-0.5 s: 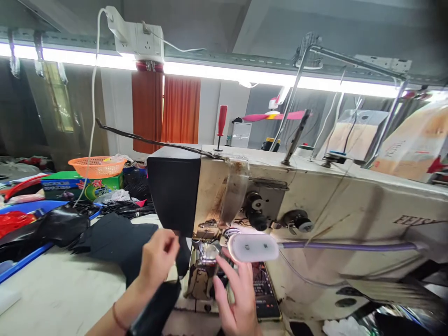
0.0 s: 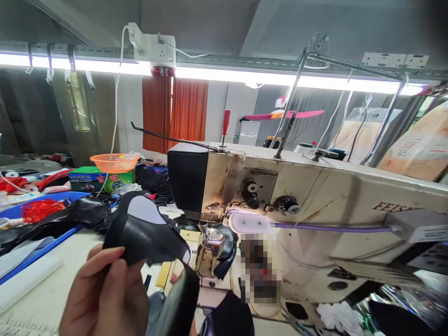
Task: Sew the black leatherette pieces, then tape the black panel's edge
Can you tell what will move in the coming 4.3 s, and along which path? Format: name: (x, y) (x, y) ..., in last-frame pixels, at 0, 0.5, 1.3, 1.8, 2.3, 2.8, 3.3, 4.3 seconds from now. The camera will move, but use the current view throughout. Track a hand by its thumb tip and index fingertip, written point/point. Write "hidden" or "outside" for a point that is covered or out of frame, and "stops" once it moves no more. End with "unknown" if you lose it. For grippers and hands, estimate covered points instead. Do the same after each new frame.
black leatherette shoe upper: (155, 247) (182, 290) (196, 320) (198, 322) (199, 315) (198, 317) (198, 317) (195, 311)
left hand: (124, 257)/(115, 256) (214, 277)/(223, 276) (212, 284)/(206, 288) (211, 281)/(215, 281) (204, 271)/(208, 274) (202, 271)/(204, 279) (202, 275)/(204, 280) (196, 271)/(205, 276)

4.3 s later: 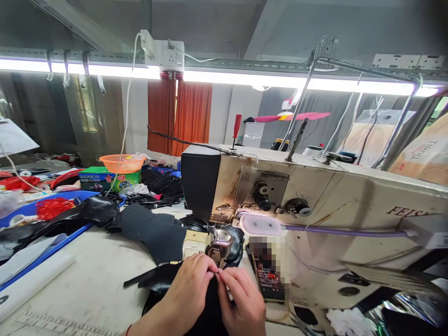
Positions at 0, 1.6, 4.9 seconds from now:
black leatherette shoe upper: (206, 310) (203, 268) (201, 260)
left hand: (206, 271)/(215, 276) (215, 234)/(219, 240) unknown
right hand: (224, 279)/(216, 275) (220, 248)/(213, 240) (228, 247)/(220, 239)

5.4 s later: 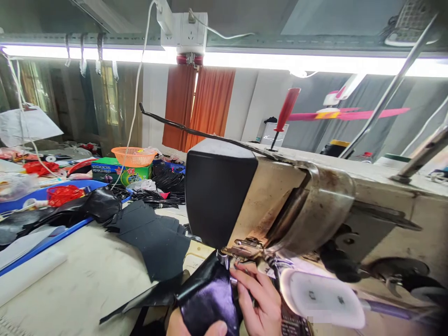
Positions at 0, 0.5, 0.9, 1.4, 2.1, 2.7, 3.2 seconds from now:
black leatherette shoe upper: (206, 297) (208, 295) (207, 283) (208, 275) (205, 264) (203, 261) (198, 259)

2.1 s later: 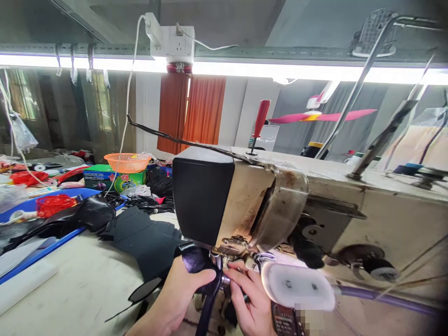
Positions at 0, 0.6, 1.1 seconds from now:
left hand: (219, 272)/(220, 250) (218, 263)/(217, 252) (218, 250)/(218, 243)

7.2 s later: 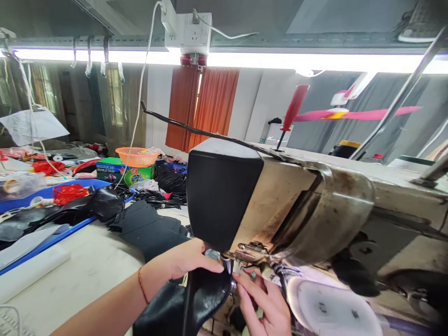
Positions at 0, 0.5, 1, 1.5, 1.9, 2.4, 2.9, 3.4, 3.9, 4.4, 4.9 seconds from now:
black leatherette shoe upper: (199, 299) (198, 299) (199, 302) (202, 306) (205, 304) (209, 302) (213, 300) (210, 273) (210, 272) (203, 311) outside
right hand: (241, 288)/(234, 274) (242, 289)/(233, 276) (241, 289)/(233, 276) (241, 289)/(233, 277) (241, 289)/(233, 277) (241, 289)/(232, 276) (239, 287)/(231, 274) (241, 285)/(232, 276) (240, 287)/(230, 275) (241, 286)/(232, 270) (227, 305)/(219, 301)

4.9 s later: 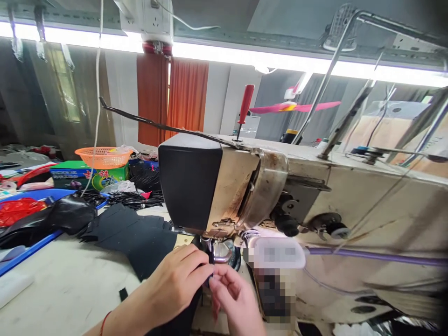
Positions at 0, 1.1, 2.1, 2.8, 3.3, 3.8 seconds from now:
black leatherette shoe upper: (183, 315) (180, 310) (179, 313) (181, 304) (182, 303) (177, 303)
left hand: (204, 270)/(214, 273) (207, 264)/(214, 271) (205, 260)/(210, 269) (206, 259)/(205, 264) (203, 263)/(206, 274) (204, 259)/(209, 264)
right hand: (211, 276)/(204, 277) (213, 269)/(208, 271) (219, 272)/(210, 264) (214, 268)/(207, 267) (216, 269)/(207, 275) (216, 269)/(208, 267)

